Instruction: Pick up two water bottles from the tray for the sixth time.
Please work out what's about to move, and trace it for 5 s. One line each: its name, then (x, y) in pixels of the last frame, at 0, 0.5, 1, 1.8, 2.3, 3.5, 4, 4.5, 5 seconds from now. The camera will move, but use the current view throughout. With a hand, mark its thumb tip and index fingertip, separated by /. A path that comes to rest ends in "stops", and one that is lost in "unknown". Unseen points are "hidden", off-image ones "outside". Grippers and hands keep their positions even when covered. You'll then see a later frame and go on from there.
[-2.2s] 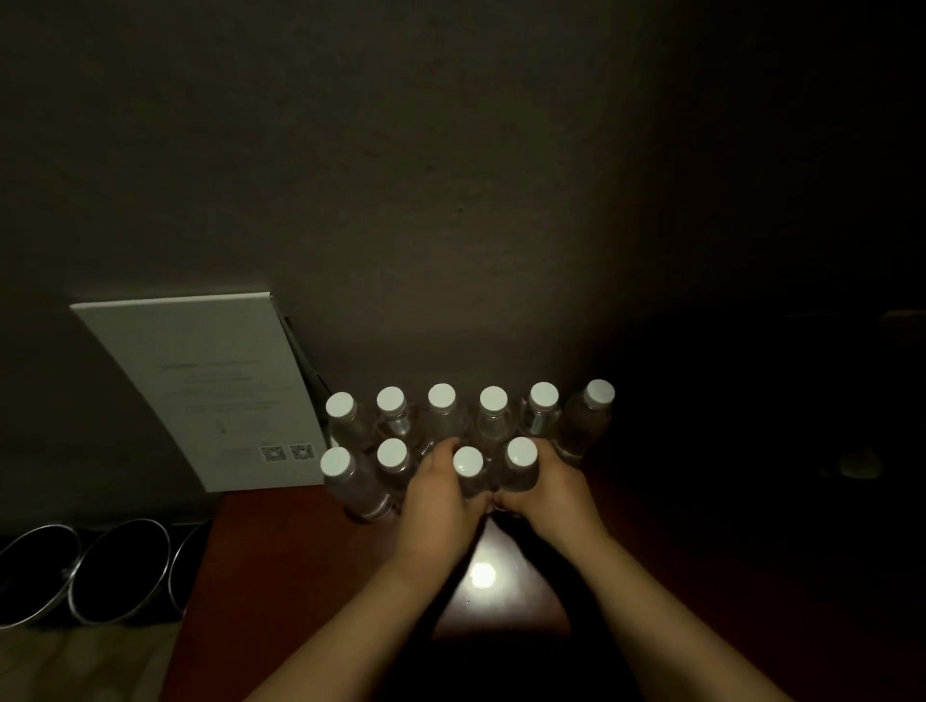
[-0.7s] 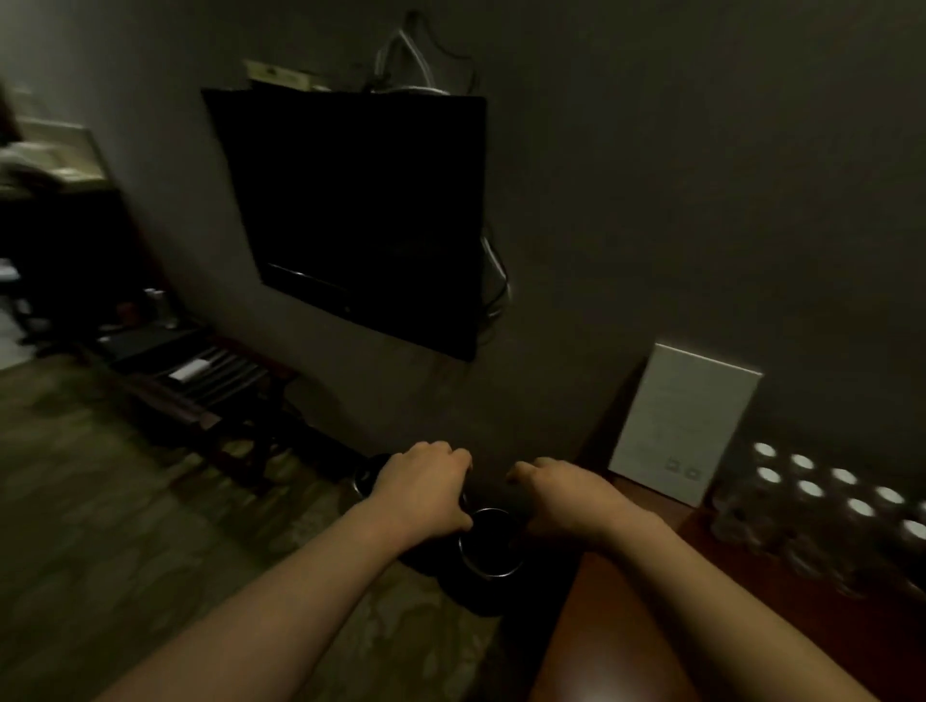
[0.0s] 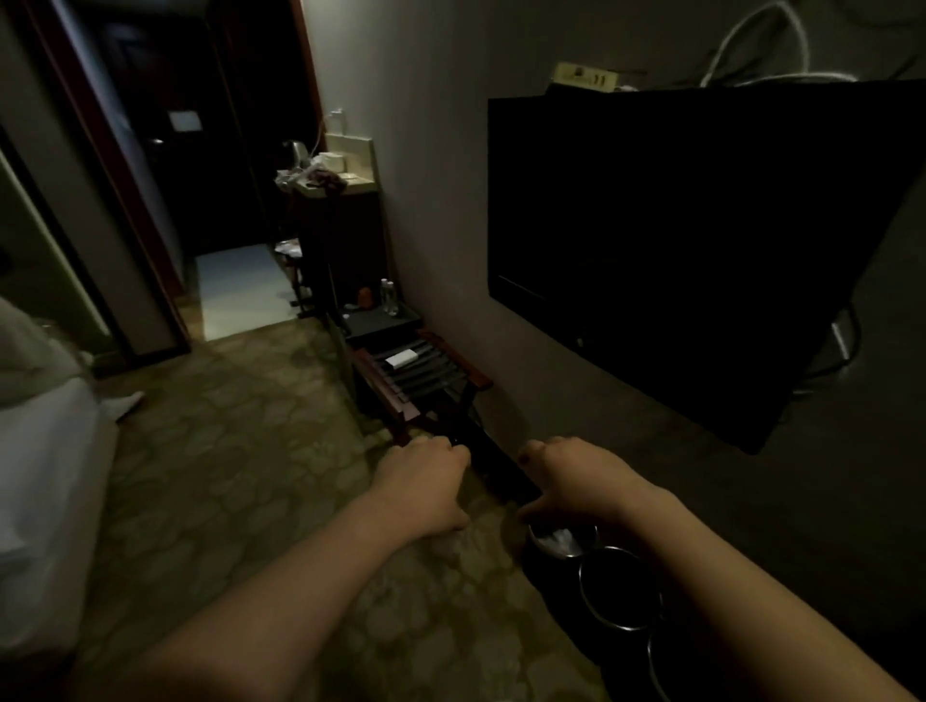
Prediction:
clear water bottle with white cap: (385, 295) (385, 295) (385, 295) (385, 295) (385, 295) (385, 295) (386, 295) (386, 290) (380, 241)
clear water bottle with white cap: (392, 300) (392, 300) (392, 300) (392, 300) (392, 300) (392, 300) (392, 299) (392, 299) (387, 251)
left hand: (472, 516)/(464, 462) (413, 357)/(403, 336) (318, 309)/(313, 296) (312, 254)/(313, 245) (325, 237)/(326, 230) (363, 277)/(369, 274) (382, 296)/(387, 291) (385, 291)/(386, 289) (375, 244)/(381, 241)
right hand: (515, 514)/(518, 459) (440, 351)/(441, 329) (346, 321)/(350, 305) (326, 257)/(334, 248) (344, 236)/(352, 232) (375, 273)/(386, 274) (386, 298)/(399, 295) (385, 297)/(394, 295) (378, 250)/(390, 247)

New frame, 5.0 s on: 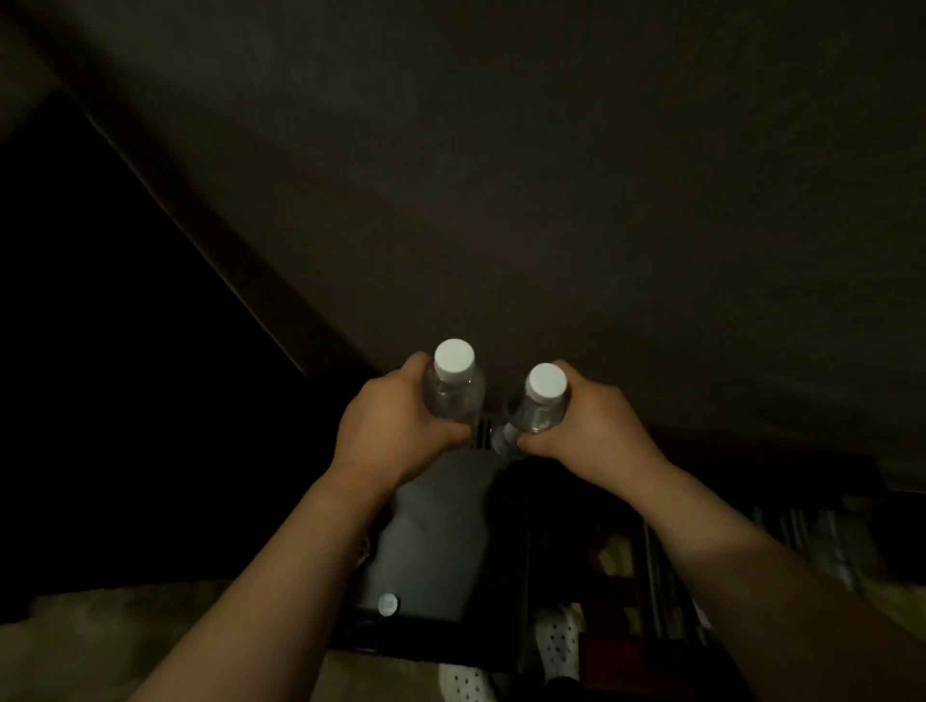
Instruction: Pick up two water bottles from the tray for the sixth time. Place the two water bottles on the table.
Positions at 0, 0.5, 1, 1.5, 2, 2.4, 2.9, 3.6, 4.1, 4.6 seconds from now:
clear water bottle with white cap: (454, 391) outside hidden hidden hidden hidden hidden hidden hidden hidden
clear water bottle with white cap: (534, 410) outside hidden hidden hidden hidden hidden hidden hidden hidden
left hand: (474, 429)/(441, 378) outside unknown
right hand: (516, 441)/(529, 384) outside unknown

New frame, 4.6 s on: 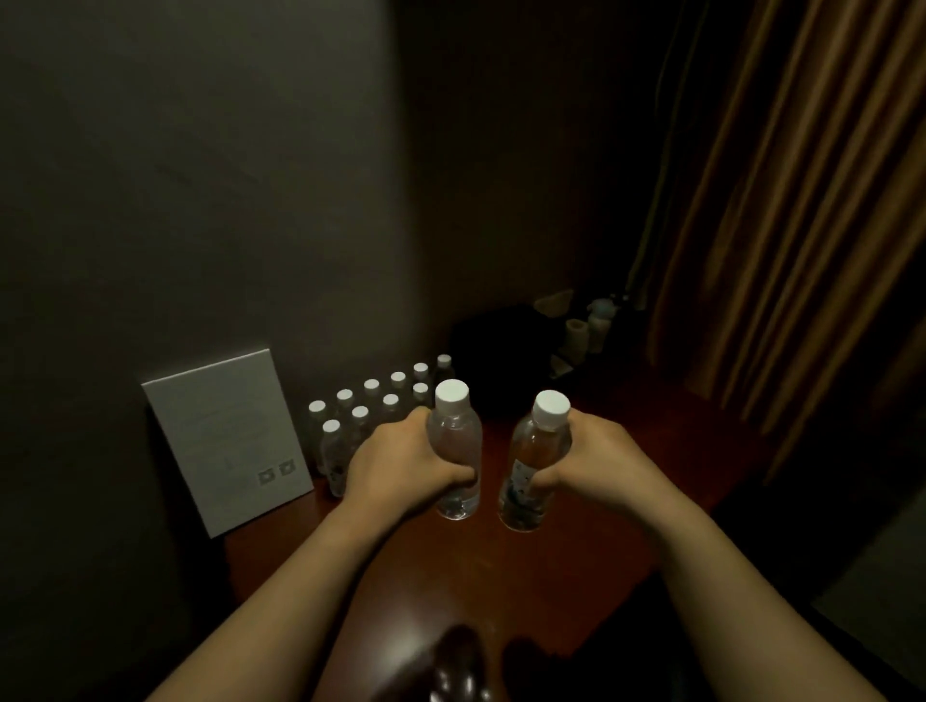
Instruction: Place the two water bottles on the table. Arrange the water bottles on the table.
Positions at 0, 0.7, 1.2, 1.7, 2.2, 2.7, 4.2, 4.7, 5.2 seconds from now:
clear water bottle with white cap: (454, 449) (464, 387) (456, 398) (453, 412) (454, 404) (445, 407) stops
clear water bottle with white cap: (535, 462) (495, 394) (474, 400) (469, 408) (469, 405) (471, 390) stops
clear water bottle with white cap: (336, 459) (336, 459) (336, 459) (336, 459) (336, 459) (336, 459) (338, 470) (350, 525) (350, 520)
clear water bottle with white cap: (360, 434) (360, 434) (360, 434) (360, 434) (360, 434) (360, 434) (366, 451) (374, 497) (378, 493)
left hand: (479, 471)/(442, 436) (481, 390)/(453, 380) (471, 389)/(451, 387) (465, 403)/(442, 396) (463, 400)/(442, 384) (439, 404)/(416, 388) (347, 463)/(337, 440) (367, 510)/(352, 483) (372, 452)/(336, 441)
right hand: (525, 489)/(533, 435) (500, 395)/(496, 371) (476, 394)/(472, 382) (465, 397)/(463, 387) (467, 399)/(462, 381) (465, 385)/(466, 360) (367, 435)/(362, 427) (377, 474)/(368, 465) (370, 434)/(360, 418)

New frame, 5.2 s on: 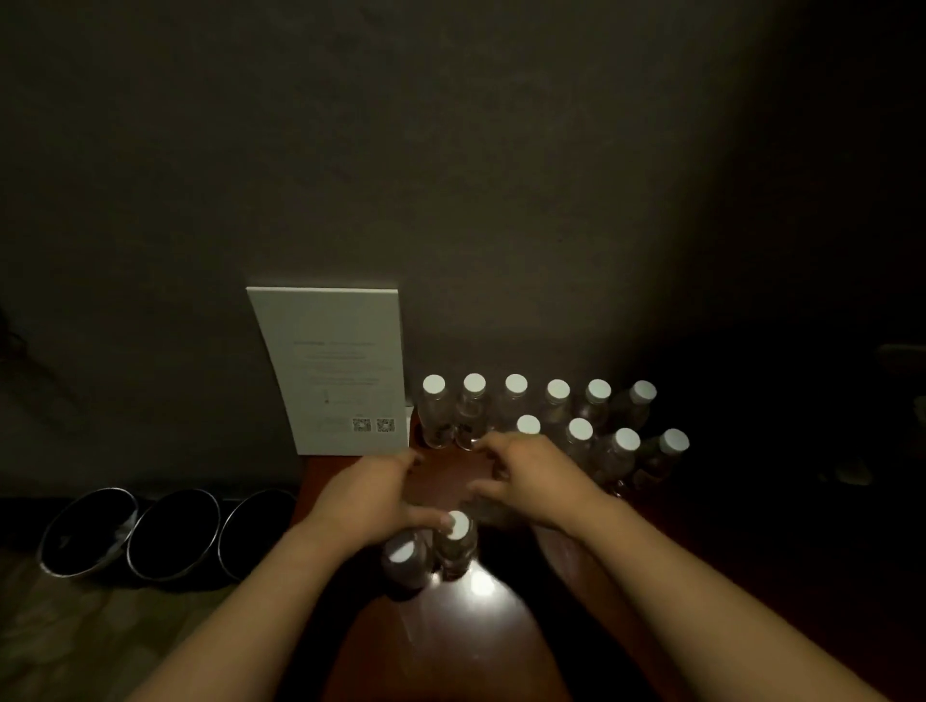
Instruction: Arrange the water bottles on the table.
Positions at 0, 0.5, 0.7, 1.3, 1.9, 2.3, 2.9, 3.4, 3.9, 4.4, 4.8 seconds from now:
clear water bottle with white cap: (509, 405) (509, 405) (509, 405) (509, 405) (509, 405) (509, 405) (494, 409) (490, 409) (489, 409) (500, 411) (500, 411)
left hand: (454, 522)/(428, 459) (444, 404)/(445, 367) (443, 401)/(441, 368) (433, 399)/(430, 372) (434, 403)/(431, 374) (446, 403)/(439, 361) (468, 396)/(470, 366) (467, 398)/(468, 366) (467, 395)/(470, 364) (512, 394)/(511, 370) (510, 395)/(510, 373)
right hand: (467, 489)/(471, 444) (479, 387)/(482, 363) (471, 392)/(468, 379) (459, 387)/(452, 375) (457, 387)/(455, 373) (479, 380)/(478, 341) (496, 389)/(502, 387) (500, 387)/(489, 381) (504, 392)/(490, 384) (557, 392)/(542, 376) (544, 386)/(531, 378)

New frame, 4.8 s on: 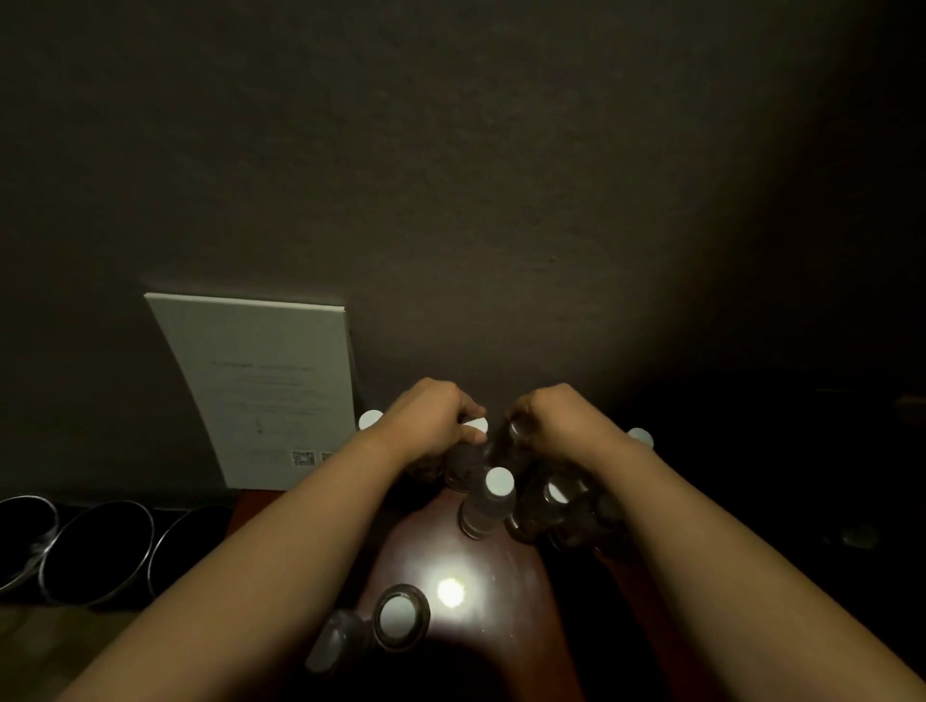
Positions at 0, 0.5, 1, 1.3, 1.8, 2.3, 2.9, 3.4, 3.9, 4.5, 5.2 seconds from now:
clear water bottle with white cap: (488, 502) (488, 502) (488, 502) (488, 502) (488, 502) (491, 505) (488, 573) stops
clear water bottle with white cap: (541, 508) (541, 508) (541, 508) (541, 508) (541, 508) (539, 514) (533, 572) stops
clear water bottle with white cap: (573, 455) (573, 455) (573, 455) (573, 455) (573, 455) (573, 455) (573, 455) (565, 466) (555, 460) (553, 461) (563, 465)
left hand: (480, 437)/(482, 408) (480, 436)/(481, 407) (481, 435)/(482, 406) (482, 436)/(483, 405) (485, 432)/(488, 400) (504, 496)/(493, 482) (519, 584)/(493, 560) (526, 438)/(528, 412) (525, 438)/(525, 412) (526, 440)/(522, 416) (580, 449)/(576, 417)
right hand: (521, 430)/(507, 417) (504, 445)/(512, 410) (513, 429)/(516, 428) (513, 432)/(516, 427) (512, 432)/(515, 396) (544, 505)/(543, 490) (545, 586)/(544, 548) (563, 440)/(581, 427) (567, 436)/(557, 419) (556, 452)/(555, 421) (632, 445)/(620, 441)

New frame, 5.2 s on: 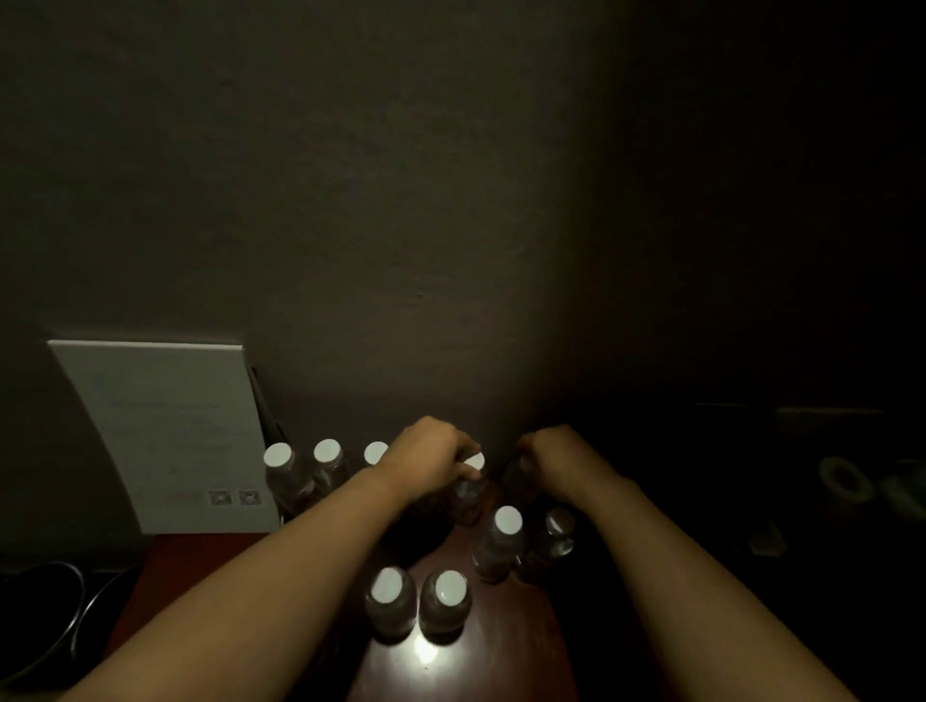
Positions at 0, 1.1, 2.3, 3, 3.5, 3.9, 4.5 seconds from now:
clear water bottle with white cap: (547, 543) (547, 543) (559, 508) (549, 489) (545, 489) stops
clear water bottle with white cap: (305, 654) (305, 654) (305, 654) (305, 654) (305, 654) (305, 654) (316, 622)
left hand: (478, 470)/(478, 440) (476, 469)/(477, 442) (483, 526)/(485, 495) (438, 533)/(435, 512) (338, 552)/(339, 522) (252, 657)/(256, 584) (199, 659)/(208, 624)
right hand: (526, 463)/(519, 461) (495, 465)/(527, 462) (565, 482)/(565, 487) (561, 468)/(565, 465) (524, 484)/(528, 464) (363, 582)/(362, 542) (290, 609)/(307, 594)

